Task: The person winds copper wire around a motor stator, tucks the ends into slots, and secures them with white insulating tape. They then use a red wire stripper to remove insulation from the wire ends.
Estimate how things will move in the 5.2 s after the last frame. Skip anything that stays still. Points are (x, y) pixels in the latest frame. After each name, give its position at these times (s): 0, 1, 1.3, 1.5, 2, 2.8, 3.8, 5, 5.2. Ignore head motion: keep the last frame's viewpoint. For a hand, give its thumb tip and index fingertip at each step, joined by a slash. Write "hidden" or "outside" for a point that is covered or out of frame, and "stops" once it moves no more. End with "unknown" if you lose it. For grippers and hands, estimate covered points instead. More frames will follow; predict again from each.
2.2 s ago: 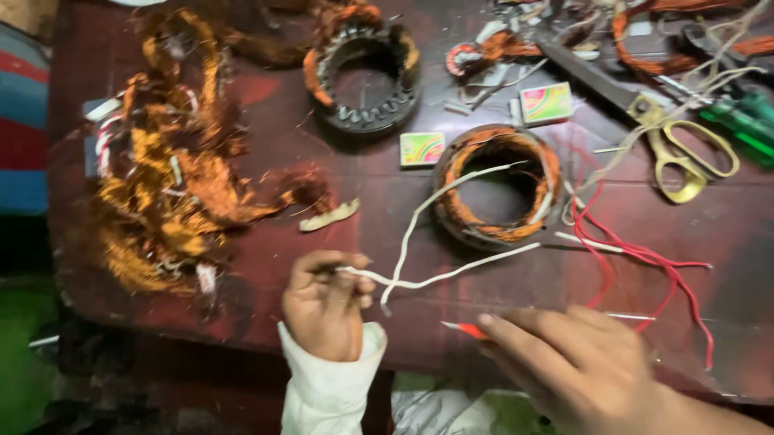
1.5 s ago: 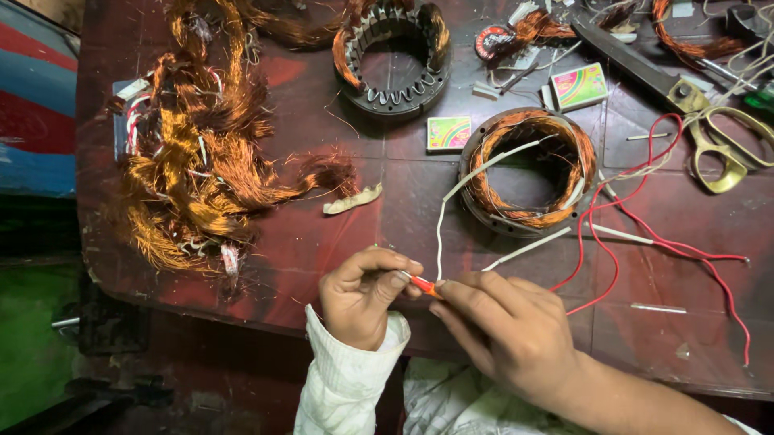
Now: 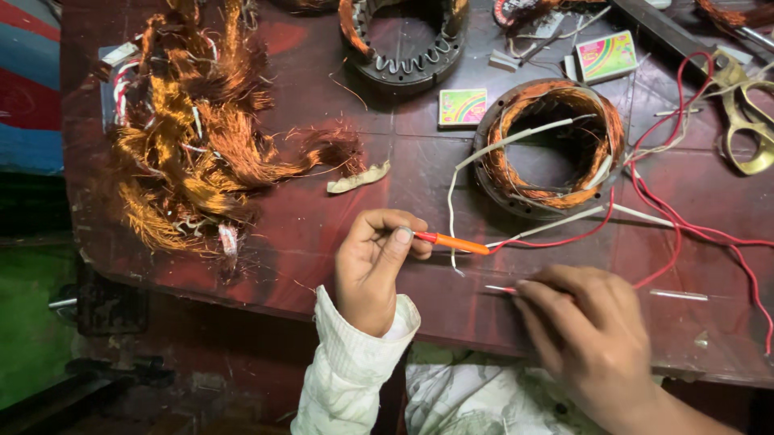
red test probe with red lead: (508, 290) (469, 273) (470, 273) (484, 272) (472, 273) (502, 284) (493, 294) hidden hidden
white sleeved lead wire: (508, 240) (508, 239) (506, 241) (507, 242) (507, 241) (513, 243) (520, 244) (581, 216) (582, 216)
left hand: (402, 232)/(407, 226) (406, 232)/(408, 224) (406, 232)/(408, 224) (405, 233)/(408, 225) (409, 233)/(411, 224) (411, 235)/(415, 224) stops
right hand: (521, 299)/(525, 277) (484, 288)/(482, 267) (487, 289)/(485, 268) (494, 283)/(496, 263) (489, 289)/(484, 267) (515, 290)/(515, 279) (494, 302)/(491, 266) (505, 282)/(481, 258) (483, 281)/(478, 260)

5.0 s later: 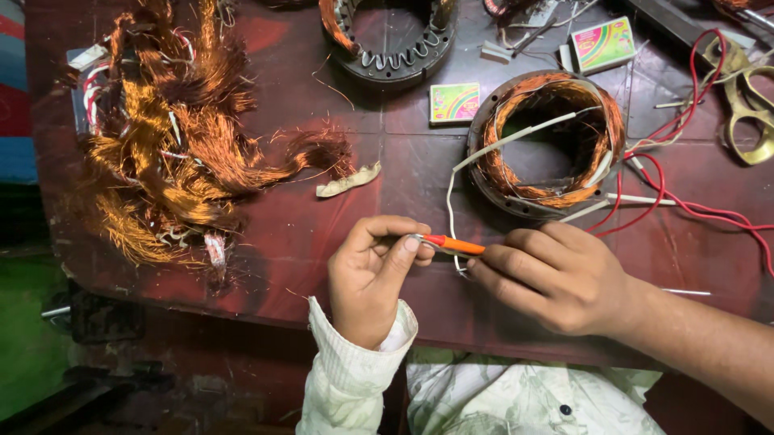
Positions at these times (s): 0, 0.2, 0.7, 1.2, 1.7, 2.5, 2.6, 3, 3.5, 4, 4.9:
orange test probe with red lead: (457, 245) (457, 245) (460, 246) (466, 245) (476, 253) (476, 250) (472, 247) (478, 262) (475, 264) (479, 264) (479, 268)
red test probe with red lead: hidden hidden hidden hidden hidden hidden hidden hidden (579, 354) (596, 354) (601, 350)
white sleeved lead wire: (578, 214) (579, 213) (577, 214) (469, 257) (474, 265) (486, 270) (492, 267) (511, 274) (515, 268) (520, 265) (522, 264)
white sleeved lead wire: (452, 175) (452, 175) (452, 175) (457, 175) (456, 170) (457, 172) (456, 181) (468, 205) (468, 217) (472, 221) (472, 229)
left hand: (411, 241)/(412, 228) (411, 240)/(412, 228) (410, 240)/(412, 227) (412, 243)/(415, 229) (409, 243)/(405, 223) (427, 255)/(424, 247) (424, 256)/(421, 249) (425, 261)/(422, 255) stops
right hand: (502, 283)/(477, 260) (480, 284)/(474, 263) (469, 279)/(478, 271) (502, 279)/(509, 269) (499, 267)/(509, 257) (505, 269)/(520, 259) (515, 281)/(528, 268) (537, 315)/(545, 297) (542, 322)/(568, 325) (551, 324)/(580, 327) (556, 321)/(587, 324)

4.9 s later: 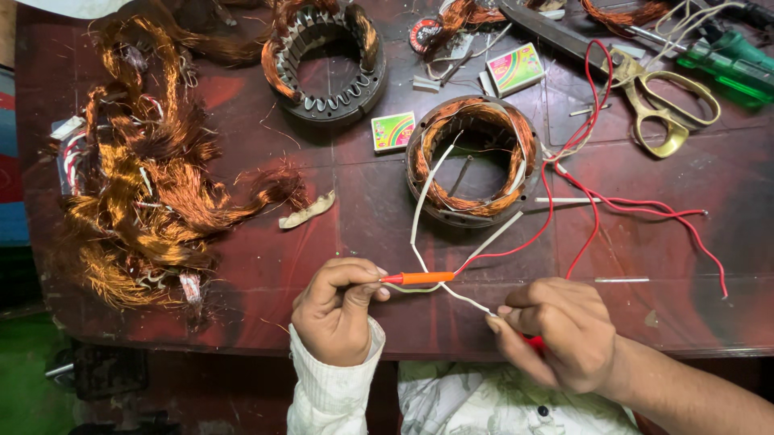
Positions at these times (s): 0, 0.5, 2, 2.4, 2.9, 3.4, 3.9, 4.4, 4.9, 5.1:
red test probe with red lead: (532, 341) (527, 327) hidden hidden (533, 337) (528, 340) (533, 334) (522, 320) (502, 316) (502, 315)
left hand: (372, 274)/(372, 274) (375, 271)/(374, 268) (383, 272)/(381, 267) stops
right hand: (493, 318)/(517, 318) (482, 311)/(507, 305) (480, 312)/(506, 304) (487, 312)/(506, 305) (487, 314)/(513, 313) (488, 320)/(511, 317) (484, 315)/(511, 309) (476, 319)/(508, 305) (479, 313)/(491, 303) (481, 310)/(492, 305)

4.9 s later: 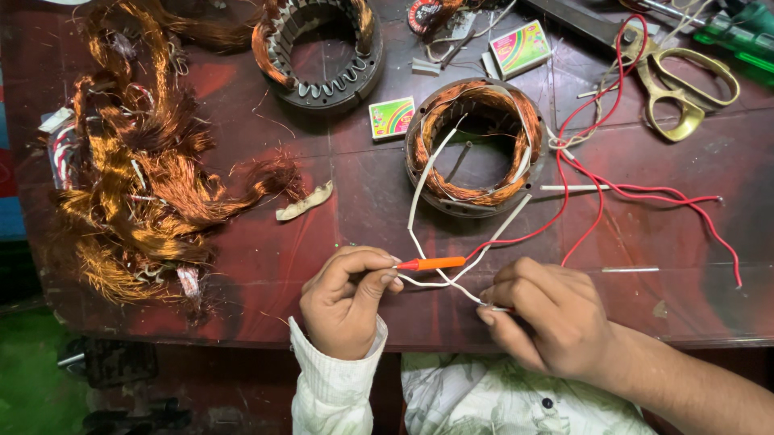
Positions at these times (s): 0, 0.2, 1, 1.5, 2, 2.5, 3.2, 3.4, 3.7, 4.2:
orange test probe with red lead: (435, 262) (435, 263) (435, 264) (434, 266) (433, 270) (433, 267) (445, 272) (466, 271) (473, 280) outside
red test probe with red lead: (508, 311) (508, 310) (516, 312) (496, 306) (479, 301) (475, 298) hidden hidden hidden hidden
white sleeved lead wire: (468, 267) (468, 267) (469, 269) (469, 267) (469, 269) (468, 268) (480, 264) (482, 259) (477, 261) (486, 265)
left hand: (389, 267)/(387, 262) (388, 268)/(387, 263) (389, 269)/(387, 264) (389, 272)/(385, 264) (388, 272)/(386, 266) (387, 270)/(386, 265) (391, 277)/(389, 264) (388, 283)/(400, 269) (383, 274)/(388, 258) (427, 223)/(404, 205)
right hand: (484, 307)/(496, 297) (487, 304)/(498, 299) (492, 308)/(483, 285) (489, 307)/(468, 278) (486, 314)/(477, 286) (484, 314)/(468, 287) (699, 267)/(739, 228) (573, 289)/(563, 240) (568, 295)/(532, 256) (763, 110)/outside

